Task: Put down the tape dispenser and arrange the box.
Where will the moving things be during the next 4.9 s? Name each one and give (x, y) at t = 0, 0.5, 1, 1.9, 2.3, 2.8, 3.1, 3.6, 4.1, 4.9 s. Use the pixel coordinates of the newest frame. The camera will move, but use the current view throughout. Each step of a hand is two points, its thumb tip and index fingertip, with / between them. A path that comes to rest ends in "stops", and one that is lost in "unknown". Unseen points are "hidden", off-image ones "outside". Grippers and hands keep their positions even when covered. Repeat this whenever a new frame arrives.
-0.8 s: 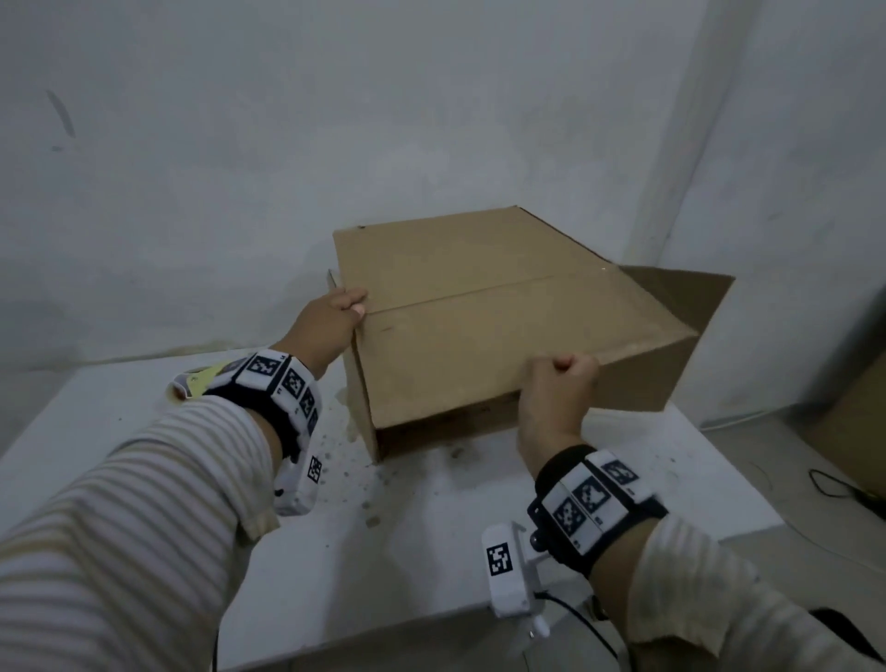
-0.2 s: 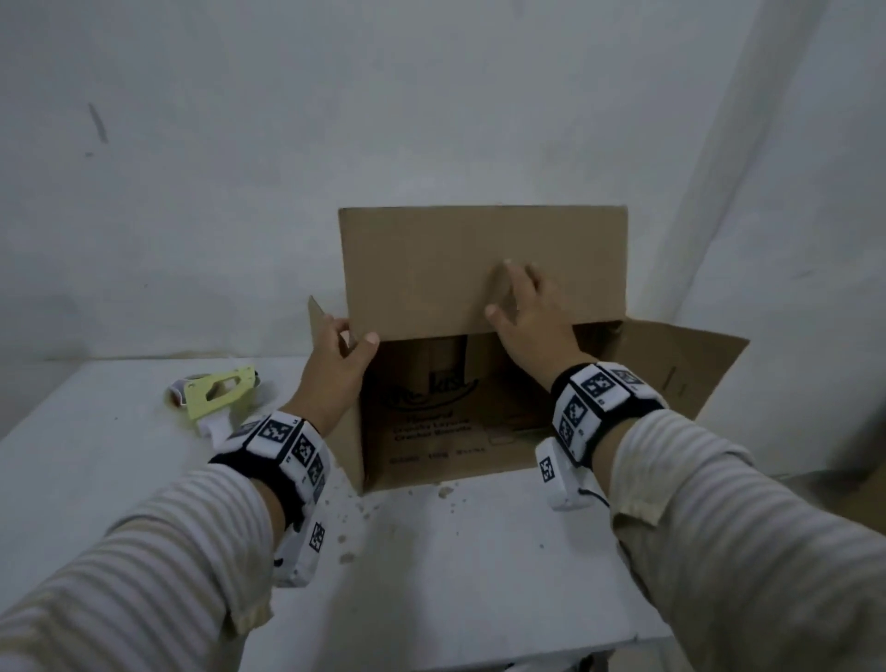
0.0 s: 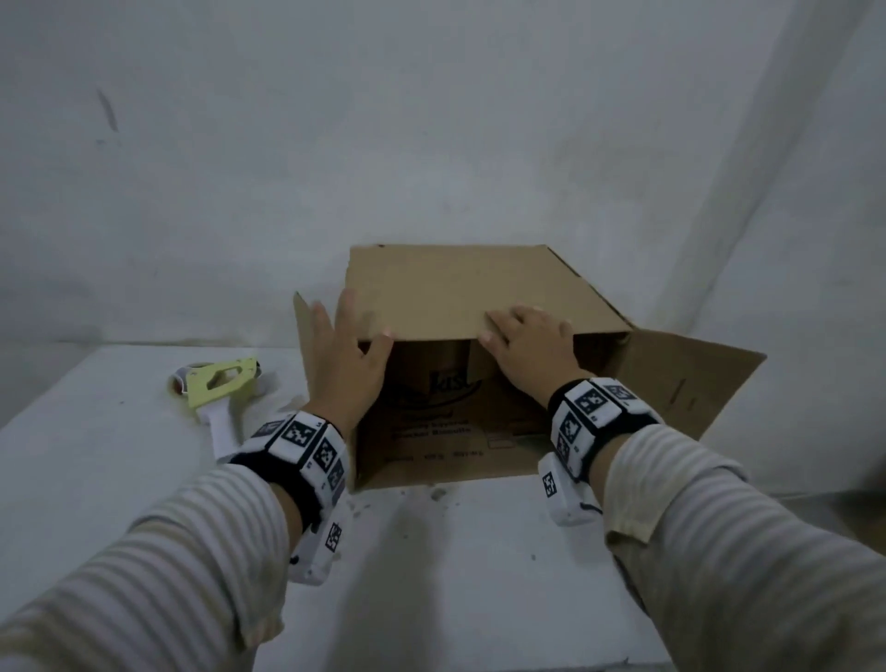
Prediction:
brown cardboard box: (478, 360) (488, 355) (485, 353) (479, 354) (473, 357) (470, 376) (480, 390) (482, 381) (474, 404) (466, 446)
left hand: (384, 329)/(351, 286) (391, 318)/(368, 308) (381, 315)/(361, 307) (353, 353)/(341, 296) (332, 270)/(327, 218) (340, 351)/(315, 330) (340, 344)/(327, 334) (365, 377)/(346, 346) (363, 392)/(354, 401) (343, 412)/(329, 422)
right hand: (484, 329)/(490, 309) (575, 360)/(590, 326) (611, 344)/(614, 323) (599, 383)/(588, 379) (620, 327)/(621, 321) (606, 378)/(636, 318) (621, 371)/(640, 304) (573, 385)/(587, 387) (589, 392)/(601, 412) (574, 447)/(615, 449)

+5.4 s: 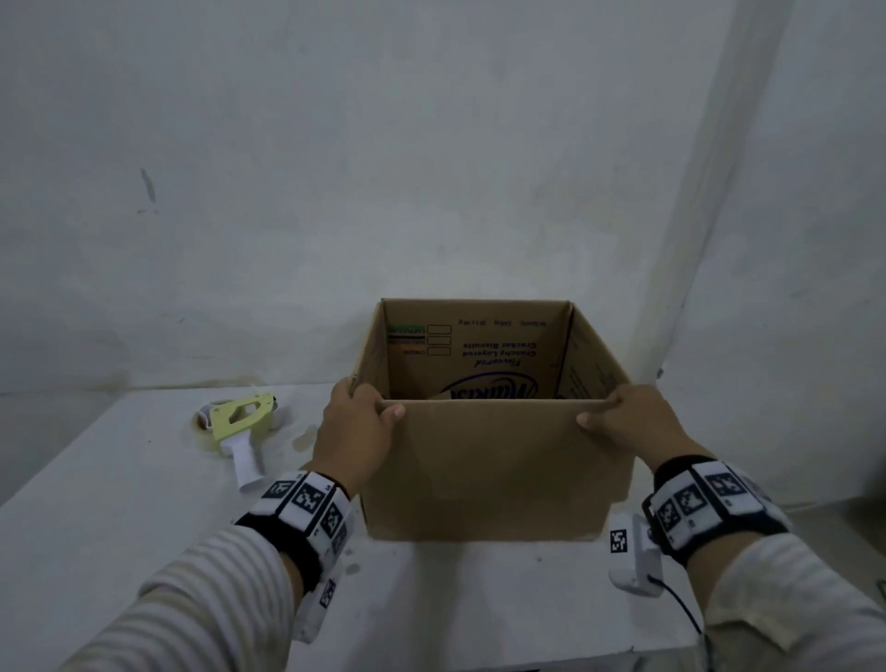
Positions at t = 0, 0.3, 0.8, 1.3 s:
brown cardboard box: (487, 420) (490, 397) (496, 373) (496, 359)
left hand: (397, 401)/(384, 409) (406, 383)/(392, 388) (419, 363)/(405, 367) (421, 348)/(407, 352)
right hand: (578, 416)/(605, 410) (572, 392)/(598, 384) (572, 366)/(594, 358) (564, 350)/(586, 344)

